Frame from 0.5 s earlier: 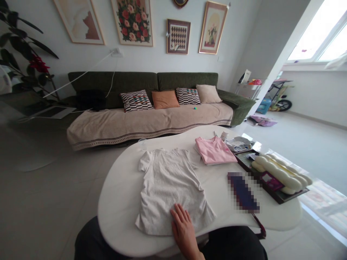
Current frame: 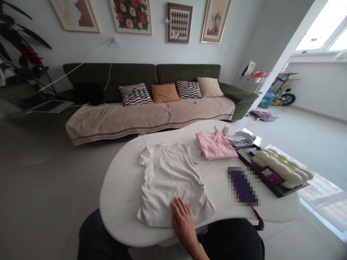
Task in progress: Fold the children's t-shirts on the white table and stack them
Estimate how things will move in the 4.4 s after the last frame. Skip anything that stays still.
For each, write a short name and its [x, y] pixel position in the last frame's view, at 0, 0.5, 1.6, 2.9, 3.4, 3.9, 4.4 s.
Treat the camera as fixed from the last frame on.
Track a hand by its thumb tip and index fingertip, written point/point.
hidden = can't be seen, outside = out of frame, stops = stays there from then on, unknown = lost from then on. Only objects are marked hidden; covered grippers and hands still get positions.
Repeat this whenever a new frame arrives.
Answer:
white children's t-shirt: [172, 183] [172, 183] [179, 189] [176, 183] [178, 180] [184, 180] [182, 180]
right hand: [176, 215]/[171, 205] [176, 216]/[170, 206] [188, 200]/[184, 192] [175, 231]/[170, 230] [188, 214]/[184, 208] [191, 207]/[194, 203] [197, 204]/[197, 203]

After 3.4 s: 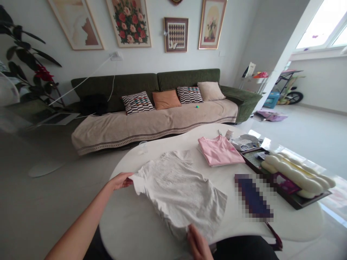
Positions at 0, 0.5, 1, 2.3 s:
white children's t-shirt: [180, 191] [188, 190] [185, 190] [189, 190]
left hand: [139, 170]/[136, 173] [160, 159]/[161, 161] [146, 170]/[146, 171] [164, 183]/[163, 173]
right hand: [193, 232]/[189, 223] [196, 222]/[200, 217] [202, 219]/[203, 217] [189, 234]/[184, 216]

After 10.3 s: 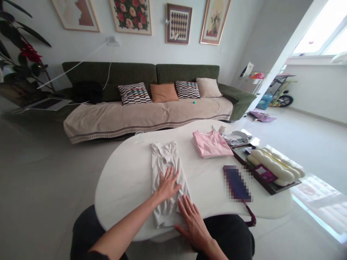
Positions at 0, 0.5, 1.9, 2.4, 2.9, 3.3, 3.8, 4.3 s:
left hand: [181, 187]/[179, 173] [153, 244]/[170, 218] [158, 168]/[156, 166] [156, 173]/[153, 169] [154, 162]/[155, 162] [152, 162]/[149, 161] [166, 175]/[162, 164] [165, 180]/[161, 168]
right hand: [179, 228]/[181, 201] [194, 230]/[179, 219] [178, 166]/[178, 165] [185, 170]/[187, 168] [179, 162]/[179, 166] [181, 162]/[180, 162] [170, 171]/[172, 161] [163, 188]/[164, 171]

